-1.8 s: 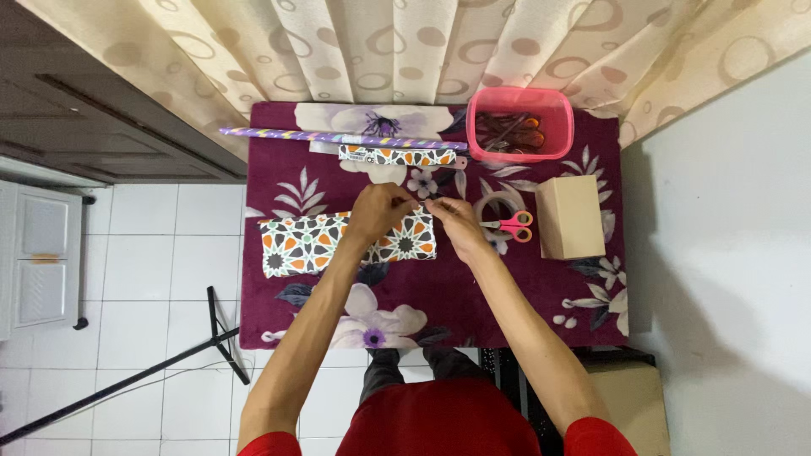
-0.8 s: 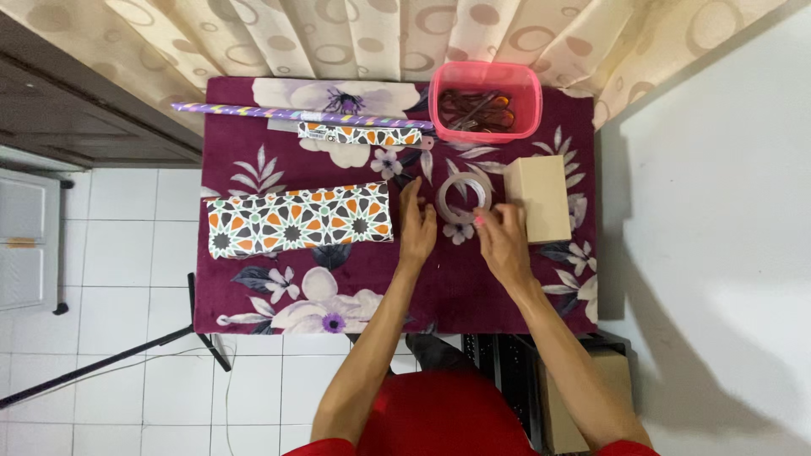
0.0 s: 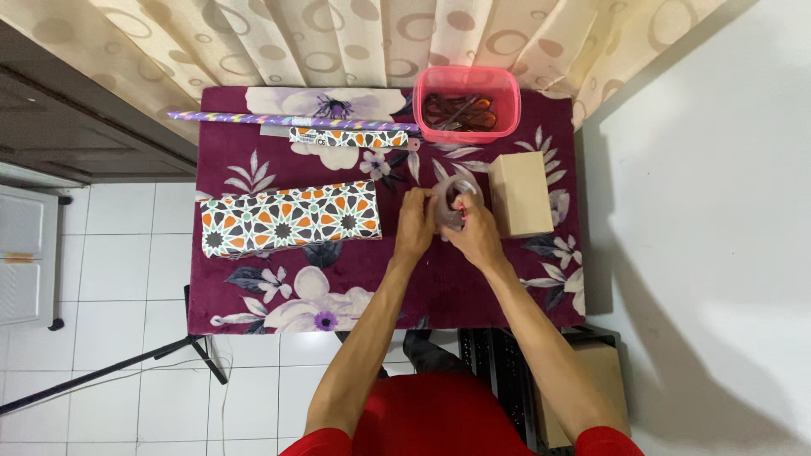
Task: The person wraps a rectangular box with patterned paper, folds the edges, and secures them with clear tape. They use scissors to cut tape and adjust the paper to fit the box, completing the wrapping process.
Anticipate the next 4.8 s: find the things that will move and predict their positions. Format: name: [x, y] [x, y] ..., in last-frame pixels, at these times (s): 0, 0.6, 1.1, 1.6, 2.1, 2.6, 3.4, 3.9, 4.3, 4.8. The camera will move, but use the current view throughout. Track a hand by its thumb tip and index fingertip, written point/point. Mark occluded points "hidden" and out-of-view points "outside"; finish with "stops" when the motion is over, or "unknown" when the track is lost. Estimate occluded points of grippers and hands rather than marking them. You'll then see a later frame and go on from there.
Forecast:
pink-handled scissors: [463, 213] [461, 245] [449, 259] [447, 272] [444, 255] [458, 259] [457, 243] [473, 266] [466, 277] [462, 272]
roll of clear tape: [455, 203] [425, 238] [413, 272] [414, 281] stops
left hand: [435, 198]/[433, 194] [422, 237]/[422, 205] [414, 255]/[412, 250] [413, 277]/[417, 257] [416, 290]/[416, 256] [416, 279]/[405, 243] [418, 282]/[421, 253] [422, 270]/[425, 254] stops
right hand: [444, 221]/[458, 208] [426, 250]/[446, 239] [416, 262]/[430, 263] [416, 279]/[432, 272] [418, 258]/[430, 249] [428, 255]/[445, 251] [429, 250]/[441, 238] [488, 287]/[471, 259] [478, 291]/[460, 273] [475, 284]/[455, 267]

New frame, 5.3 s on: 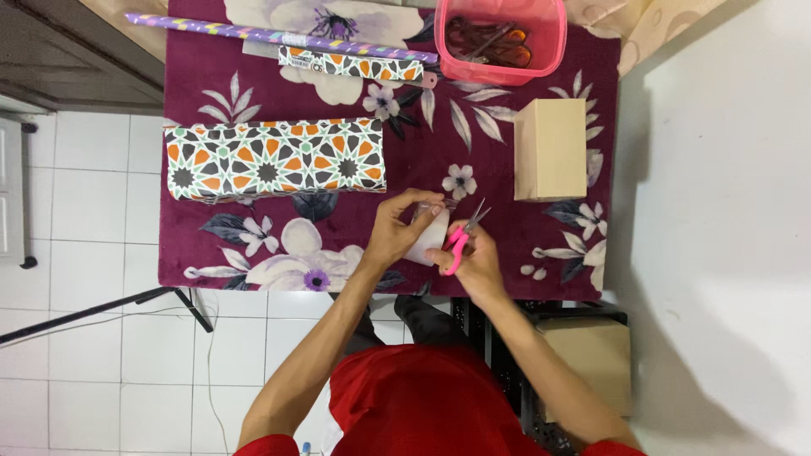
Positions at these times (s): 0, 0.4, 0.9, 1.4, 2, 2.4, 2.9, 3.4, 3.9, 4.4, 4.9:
pink-handled scissors: [461, 236] [453, 228] [453, 220] [470, 234] [477, 215] [475, 215] [476, 217] [471, 218] stops
left hand: [438, 211]/[440, 198] [435, 205]/[433, 198] [431, 207]/[431, 201] [434, 213]/[435, 183] [437, 219]/[435, 181] [436, 219]/[436, 183] [436, 218]/[441, 196] stops
right hand: [429, 255]/[448, 238] [427, 242]/[435, 235] [427, 232]/[433, 226] [452, 266]/[451, 235] [481, 254]/[473, 227] [476, 252]/[488, 230] [478, 252]/[484, 234] [477, 258]/[470, 228] [472, 259]/[468, 226] [471, 257]/[489, 229] [473, 252]/[482, 237]

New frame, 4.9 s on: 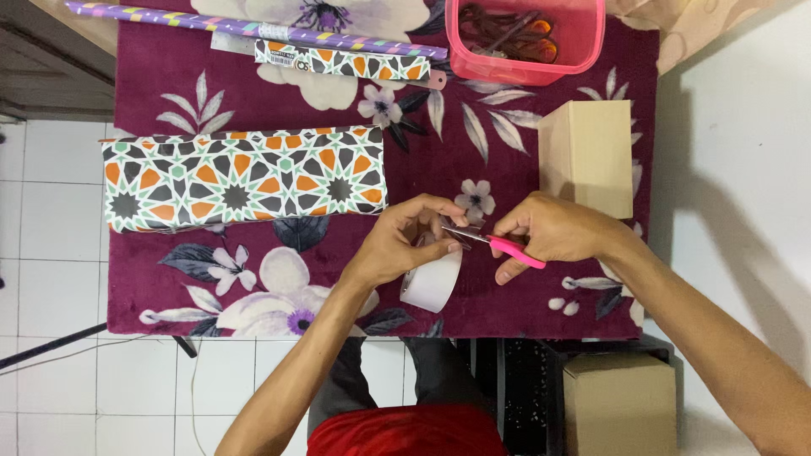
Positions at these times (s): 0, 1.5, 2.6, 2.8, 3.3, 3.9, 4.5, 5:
pink-handled scissors: [495, 243] [489, 244] [480, 290] [512, 271] [465, 213] [437, 308] [380, 343] [417, 422]
roll of clear tape: [431, 274] [432, 277] [437, 269] [487, 233] [485, 183] [463, 215] stops
small piece of clear tape: hidden hidden [451, 202] [424, 204] [374, 260] [355, 333] [305, 391] [279, 424]
left hand: [455, 251]/[461, 215] [461, 252]/[467, 216] [456, 251]/[451, 196] [418, 258]/[410, 200] [358, 333]/[331, 256] [338, 421]/[311, 324] [275, 454]/[294, 407] [268, 448]/[286, 403]
right hand: [501, 287]/[511, 266] [493, 290]/[511, 262] [442, 295]/[461, 279] [483, 269]/[504, 249] [464, 224]/[464, 197] [378, 325]/[398, 299] [328, 375]/[339, 338] outside/[359, 382]

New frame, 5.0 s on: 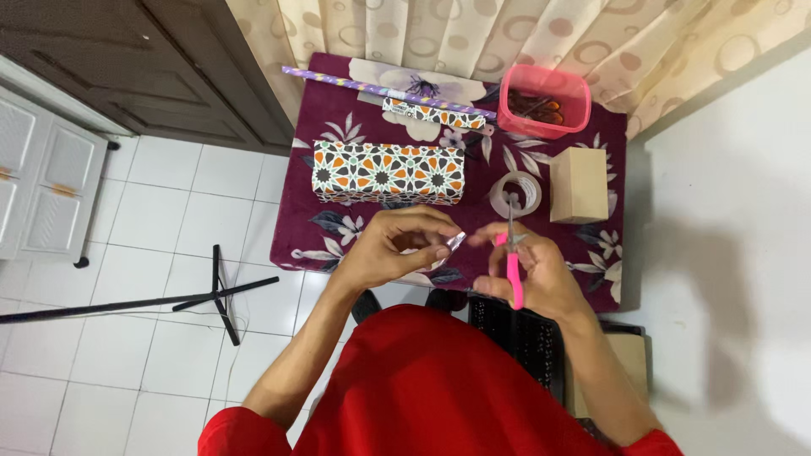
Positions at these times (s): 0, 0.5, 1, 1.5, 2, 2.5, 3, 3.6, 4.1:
pink-handled scissors: [512, 258] [489, 284] [483, 281] [482, 280] [485, 284] [482, 278] [483, 276] [478, 253] [461, 234]
small piece of clear tape: [454, 243] [463, 249] [462, 247] [462, 247] [468, 247] [466, 247] [468, 247] [451, 190] [436, 201]
left hand: [446, 256]/[459, 232] [451, 269]/[469, 241] [448, 266]/[466, 236] [449, 266]/[468, 238] [450, 268]/[469, 237] [457, 269]/[475, 239] [457, 268]/[477, 240] [445, 245]/[450, 186] [434, 241]/[433, 199]
right hand: [481, 287]/[480, 243] [479, 329]/[481, 297] [469, 322]/[480, 296] [469, 320]/[481, 296] [473, 327]/[477, 295] [468, 318]/[474, 287] [467, 315]/[474, 286] [477, 283]/[473, 235] [460, 256]/[466, 223]

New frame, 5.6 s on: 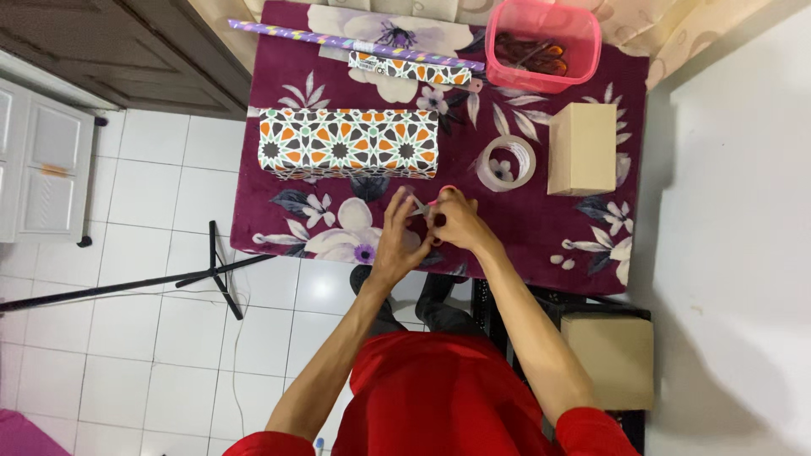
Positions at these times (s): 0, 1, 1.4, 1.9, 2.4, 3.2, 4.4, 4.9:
box wrapped in patterned paper: [348, 143] [348, 143] [348, 143] [348, 143] [348, 143] [376, 179] [381, 192] [380, 193]
small piece of clear tape: [409, 193] [470, 179] [467, 178] [477, 168] [457, 160] [457, 128] [343, 109] [343, 110]
left hand: [431, 238]/[408, 196] [483, 224]/[464, 176] [480, 225]/[459, 175] [478, 222]/[449, 163] [410, 162]/[386, 111] [392, 194]/[342, 151] [340, 111]/[343, 119] [337, 109]/[344, 116]
right hand: [434, 236]/[434, 226] [512, 151]/[512, 153] [502, 147]/[505, 147] [499, 160]/[493, 159] [454, 166]/[458, 158] [387, 163]/[453, 133] [344, 107]/[352, 110] [341, 110]/[354, 111]

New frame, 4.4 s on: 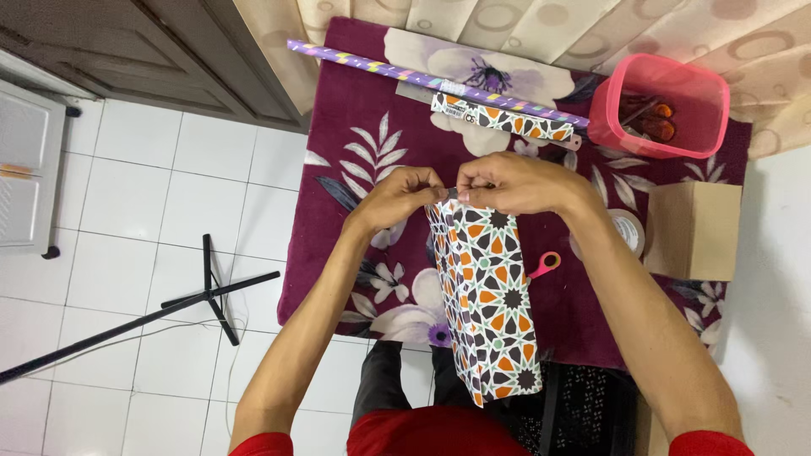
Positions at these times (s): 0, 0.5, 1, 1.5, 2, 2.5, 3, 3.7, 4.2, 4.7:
left hand: [444, 194]/[444, 201] [442, 192]/[446, 198] [440, 191]/[445, 199] [440, 191]/[444, 199] [445, 202]/[446, 200] [450, 208]/[443, 166] [450, 205]/[442, 168] [456, 207]/[450, 158] [451, 195]/[445, 155] [446, 204]/[412, 167]
right hand: [463, 201]/[467, 202] [455, 201]/[466, 200] [451, 202]/[460, 200] [451, 197]/[461, 193] [456, 192]/[470, 180] [458, 197]/[451, 164] [457, 200]/[455, 162] [464, 191]/[462, 160] [462, 191]/[462, 157] [481, 188]/[495, 144]

